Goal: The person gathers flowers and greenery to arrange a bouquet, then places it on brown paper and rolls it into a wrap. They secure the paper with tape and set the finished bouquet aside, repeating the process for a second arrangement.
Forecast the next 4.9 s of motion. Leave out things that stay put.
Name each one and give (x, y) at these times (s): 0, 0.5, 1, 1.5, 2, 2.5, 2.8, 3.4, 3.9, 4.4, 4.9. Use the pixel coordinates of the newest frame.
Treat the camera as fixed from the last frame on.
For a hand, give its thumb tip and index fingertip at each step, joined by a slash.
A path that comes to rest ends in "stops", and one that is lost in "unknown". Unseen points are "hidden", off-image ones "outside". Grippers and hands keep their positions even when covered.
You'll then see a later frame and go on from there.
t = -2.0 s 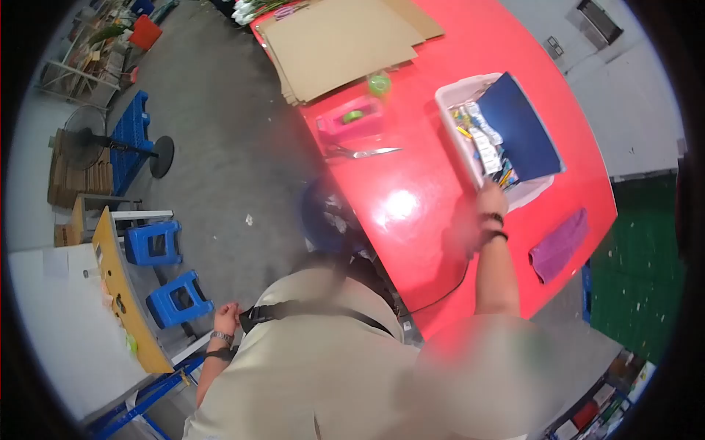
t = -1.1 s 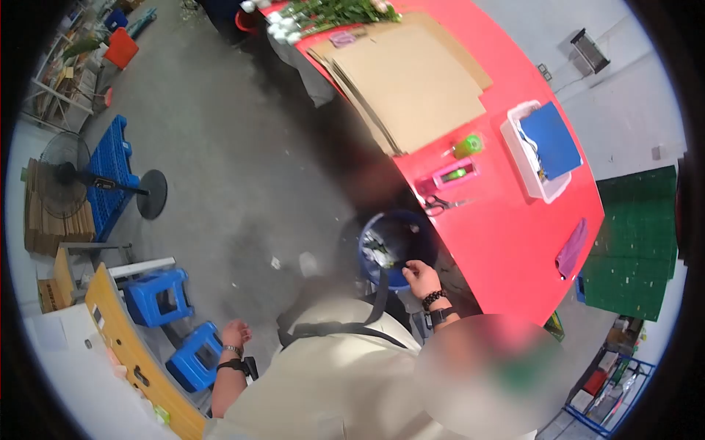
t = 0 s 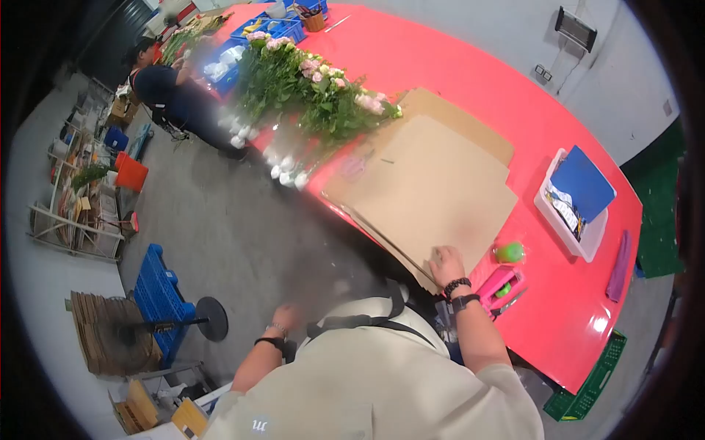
bouquet with pink roses, lotus pod and green pompom: (334, 126) (333, 127) (344, 125) (357, 125) (487, 166) (480, 222) (481, 231) (449, 221) (455, 220) (465, 203) (442, 169)
yellow-green flower bud: hidden hidden hidden hidden (543, 110) (538, 183) (542, 189) (490, 168) (494, 166) (506, 145) (464, 82)
left hand: (299, 308)/(300, 307) (317, 154)/(314, 147) (328, 139)/(323, 135) (332, 162)/(342, 156) (439, 204)/(459, 187) (428, 209)/(447, 183) (424, 208)/(441, 204) (405, 198)/(424, 190) (416, 226)/(439, 218) (405, 218)/(428, 205) (413, 206)/(428, 199)
right hand: (433, 262)/(437, 249) (426, 263)/(436, 258) (413, 279)/(422, 280) (426, 226)/(434, 219) (432, 192)/(442, 171) (476, 208)/(484, 192) (467, 213)/(476, 196) (460, 217)/(471, 198) (450, 232)/(462, 208) (441, 257)/(452, 227) (445, 209)/(458, 180)

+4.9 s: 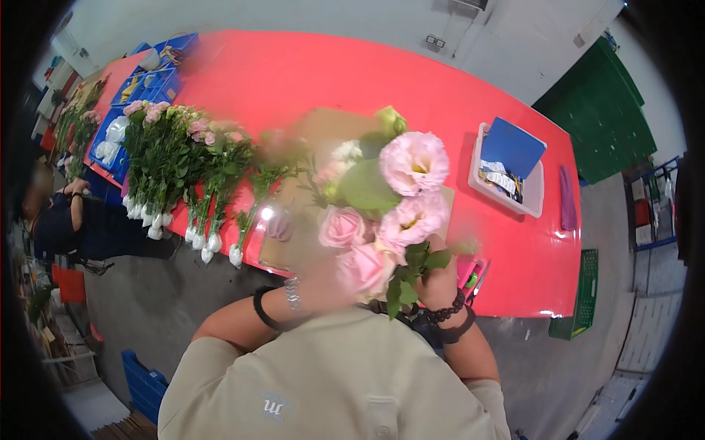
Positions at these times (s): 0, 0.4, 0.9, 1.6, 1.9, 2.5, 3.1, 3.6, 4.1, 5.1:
bouquet with pink roses, lotus pod and green pompom: (386, 220) (334, 213) (319, 216) (324, 212) (323, 211) (318, 221) (315, 229) (319, 227) (350, 216) (348, 197)
yellow-green flower bud: (390, 121) (289, 128) (270, 109) (275, 104) (269, 112) (240, 159) (241, 191) (246, 197) (269, 222) hidden
left hand: (379, 284)/(388, 266) (368, 266)/(379, 231) (334, 236)/(363, 222) (336, 244)/(363, 228) (339, 252)/(364, 229) (342, 265)/(367, 227) (345, 262)/(372, 238) (347, 249)/(373, 234) (343, 240)/(367, 230) (259, 221)/(246, 205)
right hand: (408, 268)/(413, 238) (393, 258)/(393, 225) (393, 302)/(417, 236) (404, 301)/(420, 287) (407, 303)/(413, 280) (432, 297)/(426, 262) (436, 299)/(429, 265) (437, 294)/(427, 261) (458, 287)/(452, 252) (460, 280)/(457, 245)

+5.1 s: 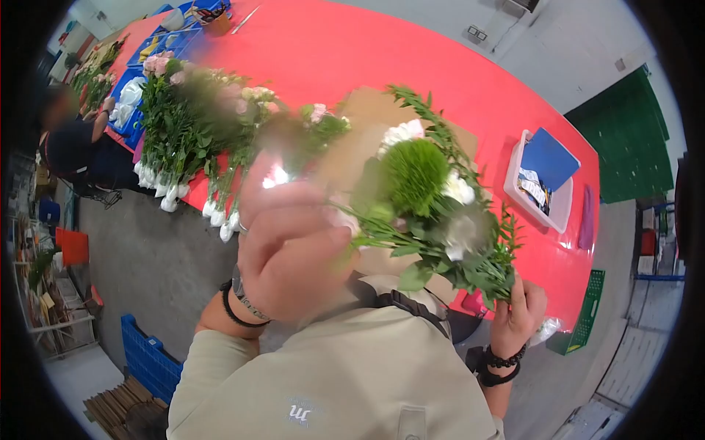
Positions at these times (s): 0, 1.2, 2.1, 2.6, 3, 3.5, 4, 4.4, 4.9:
bouquet with pink roses, lotus pod and green pompom: (435, 214) (433, 231) (462, 254) (465, 282) (441, 292) (472, 345) (512, 383) (520, 371) (496, 349)
left hand: (343, 243)/(348, 236) (389, 246)/(392, 243) (432, 256)/(435, 260) (434, 298)/(439, 301) (346, 332)/(337, 334) (367, 323)/(369, 318) (471, 366)/(472, 351) (439, 366)/(438, 357) (446, 383)/(450, 349)
right hand: (508, 301)/(517, 271) (494, 290)/(497, 267) (499, 304)/(504, 284) (492, 322)/(500, 303) (470, 357)/(483, 340) (466, 404)/(482, 393) (488, 427)/(502, 419) (499, 419)/(506, 412) (480, 410)/(488, 400)

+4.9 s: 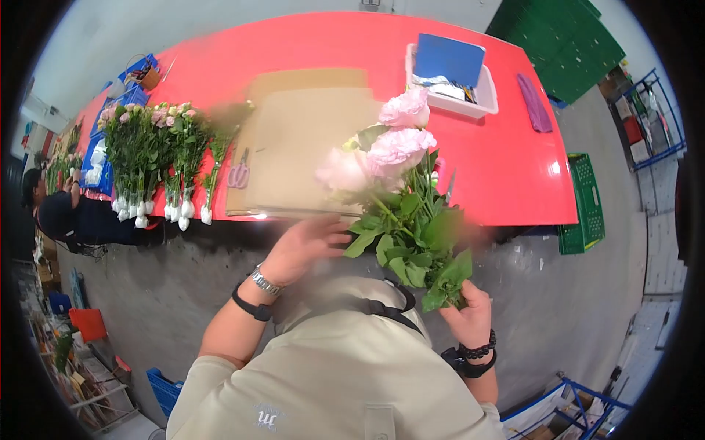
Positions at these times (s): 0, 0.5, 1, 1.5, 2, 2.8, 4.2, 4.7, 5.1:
bouquet with pink roses, lotus pod and green pompom: (405, 203) (280, 172) (292, 181) (359, 133) (327, 108) (296, 166) (314, 156) (321, 163) (319, 159)
brown wrapping paper sheet: (311, 152) (311, 152) (311, 152) (311, 152) (311, 152) (329, 154) (307, 170) (297, 183) (293, 175)
left hand: (326, 240)/(338, 215) (249, 210)/(266, 177) (255, 241)/(266, 224) (269, 179)/(268, 159) (313, 211)/(317, 196) (279, 174)/(280, 168) (308, 164)/(313, 151) (313, 169)/(318, 158) (319, 173)/(326, 145)
right hand: (438, 301)/(443, 283) (324, 266)/(328, 244) (314, 211)/(318, 188) (381, 175)/(383, 156) (359, 147)/(356, 136) (337, 189)/(344, 183) (328, 176)/(341, 148) (330, 175)/(345, 163) (344, 153)/(360, 150)

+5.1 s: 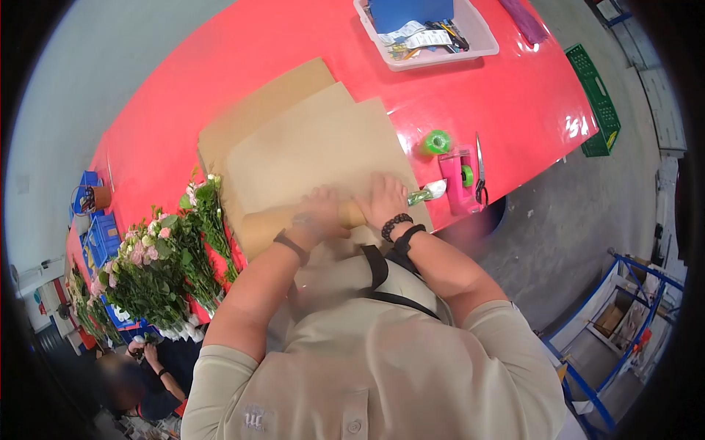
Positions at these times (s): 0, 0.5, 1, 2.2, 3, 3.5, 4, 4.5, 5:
bouquet with pink roses, lotus pod and green pompom: (336, 217) (345, 220) (354, 222) (387, 235) (475, 143) (499, 115) (502, 125) stops
bouquet with pink lisianthus and lotus pod: hidden hidden hidden hidden hidden hidden (183, 285) (198, 274) (183, 296)
brown wrapping paper sheet: (308, 223) (325, 225) (333, 231) (363, 258) (517, 115) (492, 106) stops
left hand: (346, 234)/(332, 193) (351, 240)/(351, 203) (349, 236)/(349, 208) (385, 247)/(373, 218) (351, 271)/(339, 257) (318, 326)/(319, 327) (212, 298)/(197, 299) (204, 302)/(193, 296) (204, 329)/(200, 324)
right hand: (359, 195)/(373, 180) (376, 223)/(372, 215) (471, 186)/(480, 178) (412, 240)/(420, 223) (519, 167)/(533, 156) (507, 154)/(526, 143) (515, 238)/(529, 235) (501, 281)/(511, 278) (410, 254)/(413, 245)

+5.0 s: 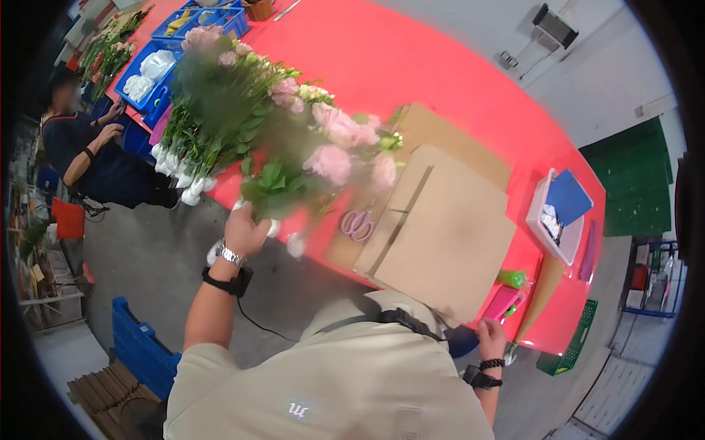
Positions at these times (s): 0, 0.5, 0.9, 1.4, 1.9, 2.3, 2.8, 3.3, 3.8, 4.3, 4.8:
bouquet with pink lisianthus and lotus pod: (303, 176) (557, 199) (544, 268) (545, 293) (552, 296) (565, 314) (557, 320) (555, 323) (552, 311) (545, 304) (538, 293)
left hand: (267, 219)/(264, 209) (500, 281)/(504, 273) (508, 342)/(512, 324) (515, 355)/(517, 352) (538, 362)/(542, 351) (537, 343)/(553, 345) (528, 361)/(544, 367) (528, 364)/(543, 368) (532, 357)/(551, 349) (531, 332)/(537, 328) (524, 328)/(527, 327)
right hand: (480, 324)/(481, 320) (508, 287)/(515, 260) (537, 320)/(537, 309) (544, 350)/(538, 337) (551, 349)/(549, 335) (546, 354)/(545, 336) (540, 358)/(534, 343) (539, 361)/(532, 348) (533, 348)/(532, 337) (531, 343)/(531, 328) (526, 336)/(527, 323)

